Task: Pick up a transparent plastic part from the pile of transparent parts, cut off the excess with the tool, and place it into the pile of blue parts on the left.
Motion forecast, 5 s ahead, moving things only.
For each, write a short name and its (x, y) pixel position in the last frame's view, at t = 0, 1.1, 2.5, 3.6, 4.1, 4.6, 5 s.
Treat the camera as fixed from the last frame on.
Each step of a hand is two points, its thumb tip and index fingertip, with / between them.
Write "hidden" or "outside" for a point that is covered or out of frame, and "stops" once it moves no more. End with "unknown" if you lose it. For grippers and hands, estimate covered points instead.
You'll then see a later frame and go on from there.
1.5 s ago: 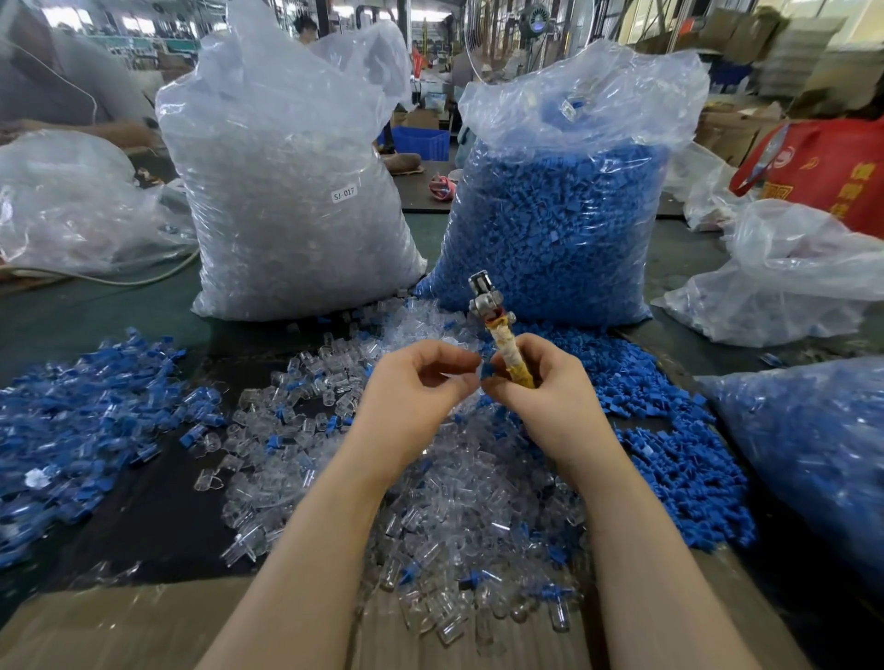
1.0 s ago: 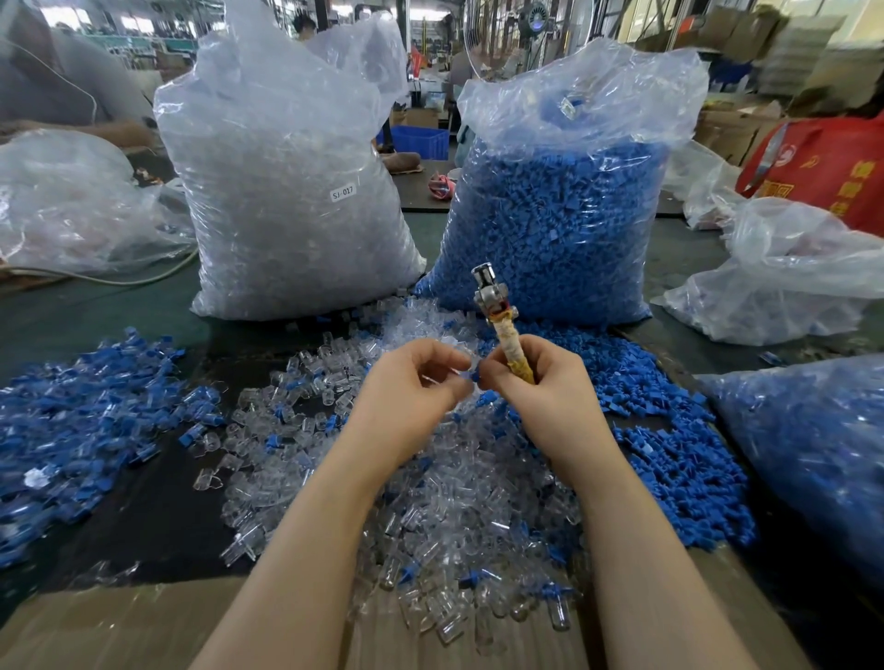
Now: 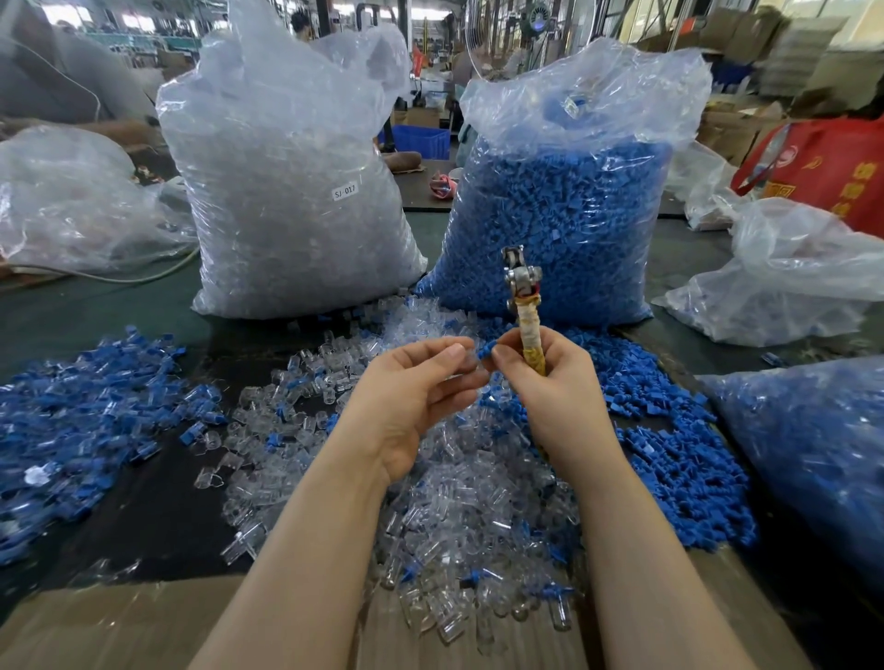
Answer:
metal pliers with taped yellow handle: (528, 316) (512, 319) (486, 361) (513, 357) (546, 375) (544, 374) (544, 357)
small transparent plastic part: (466, 361) (464, 353) (434, 332) hidden hidden hidden hidden
small blue plastic part: (483, 349) (473, 342) (438, 322) hidden hidden hidden hidden
left hand: (463, 350)/(476, 345) (460, 352)/(464, 346) (426, 327)/(430, 329) unknown
right hand: (494, 344)/(495, 353) (483, 342)/(489, 353) (471, 409)/(473, 394) (524, 398)/(532, 389) (549, 412)/(581, 397) (557, 417)/(569, 418) (546, 386)/(567, 386)

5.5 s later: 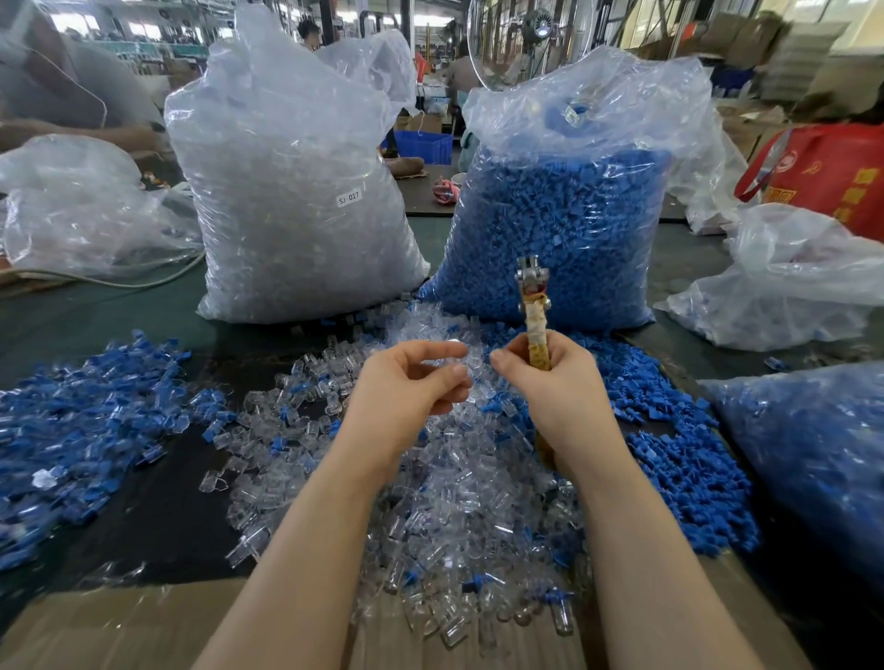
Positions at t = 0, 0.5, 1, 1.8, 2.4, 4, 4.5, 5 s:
metal pliers with taped yellow handle: (536, 316) (495, 329) (514, 327) (523, 311) (513, 318) (479, 367) (534, 366) (564, 380)
small transparent plastic part: (460, 362) (457, 350) (468, 356) (457, 341) (467, 335) (431, 331) (209, 358) hidden
small blue plastic part: hidden hidden hidden (471, 335) (474, 332) (434, 324) (206, 353) hidden
left hand: (463, 369)/(467, 349) (460, 356)/(462, 336) (469, 362)/(466, 347) (451, 343)/(451, 339) (470, 343)/(471, 332) (427, 330)/(427, 325) (215, 353)/(220, 346) (182, 349)/(206, 334)
right hand: (492, 348)/(504, 360) (474, 360)/(466, 359) (489, 352)/(490, 364) (483, 331)/(482, 338) (482, 336)/(484, 347) (481, 403)/(474, 406) (534, 396)/(547, 400) (576, 421)/(586, 428)

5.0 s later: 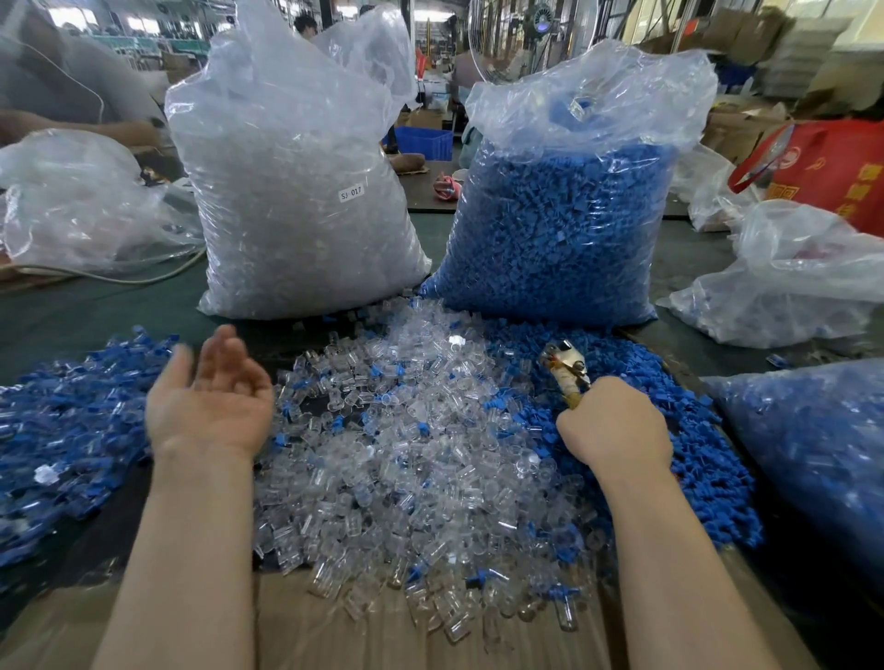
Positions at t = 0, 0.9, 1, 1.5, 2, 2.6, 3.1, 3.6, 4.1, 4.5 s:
metal pliers with taped yellow handle: (566, 376) (549, 380) (546, 383) (543, 372) (519, 332) (537, 329) (525, 392) (538, 354) (525, 342) (501, 328)
small transparent plastic part: hidden (424, 400) (430, 384) (444, 376) (468, 361) (461, 354) (455, 351) (462, 357) (473, 363) (461, 347)
left hand: (182, 344)/(207, 329) (435, 401)/(418, 393) (440, 386)/(430, 375) (447, 377)/(443, 377) (470, 366)/(472, 358) (463, 357)/(458, 347) (455, 357)/(451, 350) (464, 359)/(456, 355) (477, 365)/(466, 364) (468, 355)/(457, 358)
right hand: (577, 417)/(588, 424) (559, 408)/(573, 405) (557, 408)/(571, 406) (547, 396)/(559, 404) (488, 360)/(506, 372) (515, 354)/(525, 363) (536, 421)/(550, 419) (518, 383)/(541, 395) (496, 383)/(508, 377) (475, 360)/(480, 360)

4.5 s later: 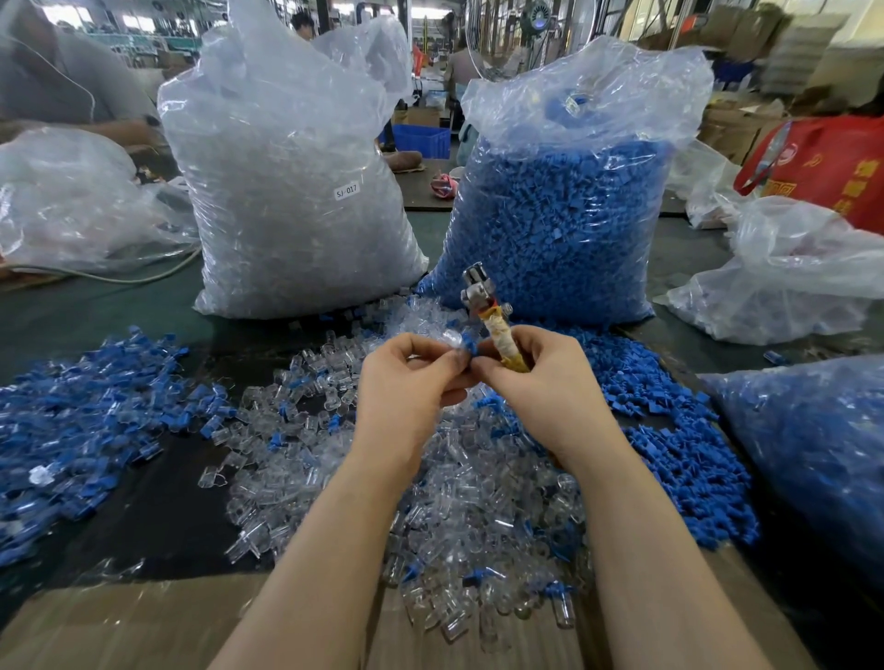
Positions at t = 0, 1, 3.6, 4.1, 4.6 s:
metal pliers with taped yellow handle: (497, 326) (503, 321) (540, 358) (545, 391) (549, 374)
right hand: (472, 358)/(477, 359) (475, 339)/(488, 342) (536, 372)/(538, 371) (557, 420)/(570, 420) (558, 398)/(572, 400)

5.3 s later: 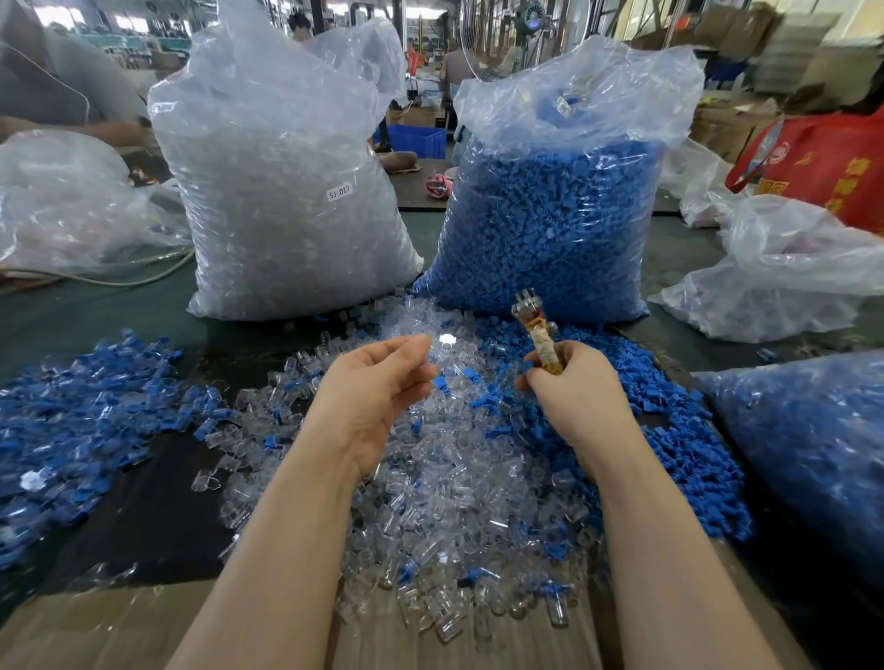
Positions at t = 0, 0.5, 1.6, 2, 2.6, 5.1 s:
metal pliers with taped yellow handle: (540, 336) (548, 325) (509, 324) (504, 324) (502, 324) (545, 386)
small transparent plastic part: (424, 343) (427, 346) (454, 347) (464, 345) (464, 338) hidden
left hand: (432, 342)/(432, 342) (428, 339)/(437, 339) (456, 350)/(453, 352) (464, 347)/(462, 344) (468, 345)/(468, 336) (227, 333)/(235, 318)
right hand: (528, 370)/(524, 364) (528, 354)/(530, 358) (476, 341)/(483, 347) (475, 336)/(485, 342) (475, 334)/(484, 341) (552, 415)/(569, 410)

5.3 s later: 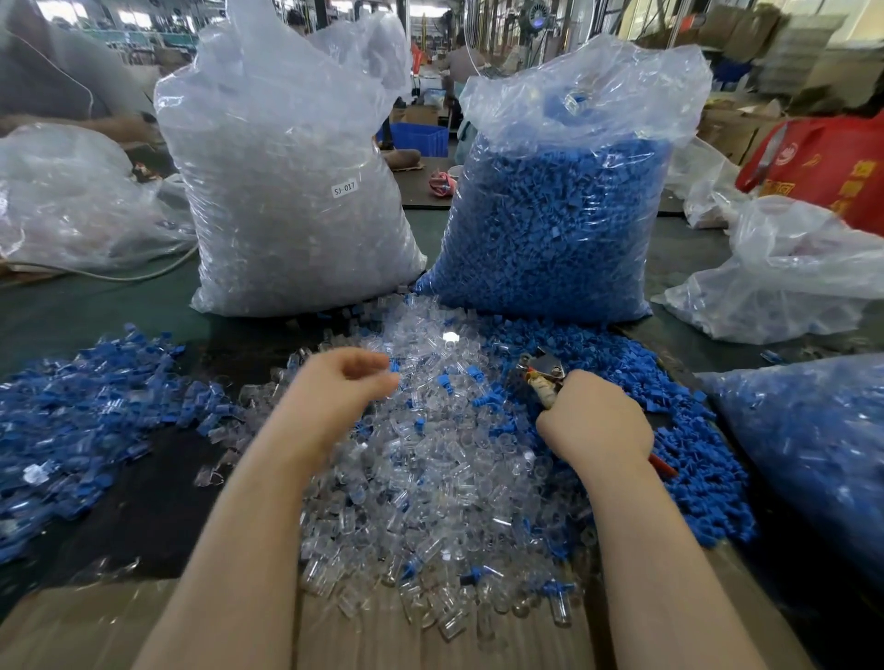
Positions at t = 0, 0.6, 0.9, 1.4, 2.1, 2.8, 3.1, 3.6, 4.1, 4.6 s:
metal pliers with taped yellow handle: (543, 387) (536, 389) (547, 366) (537, 331) (522, 317) (509, 321) (500, 325) (510, 336) (502, 366) (499, 368)
small transparent plastic part: hidden hidden hidden (429, 394) (461, 342) (469, 336) (464, 335) (457, 333) stops
small blue plastic part: hidden hidden hidden hidden (476, 335) (473, 328) (468, 329) (461, 326) stops
left hand: (398, 374)/(394, 356) (420, 391)/(415, 397) (411, 375)/(411, 381) (433, 390)/(431, 390) (461, 345)/(458, 339) (475, 341)/(468, 332) (473, 342)/(464, 331) (460, 336)/(455, 331) (452, 336)/(451, 329) (451, 338)/(448, 333)
right hand: (551, 416)/(565, 409) (542, 405)/(559, 410) (554, 385)/(567, 394) (523, 346)/(533, 360) (487, 334)/(489, 336) (480, 329)/(488, 336) (475, 332)/(491, 350) (485, 360)/(482, 358) (484, 396)/(481, 391) (499, 398)/(485, 398)

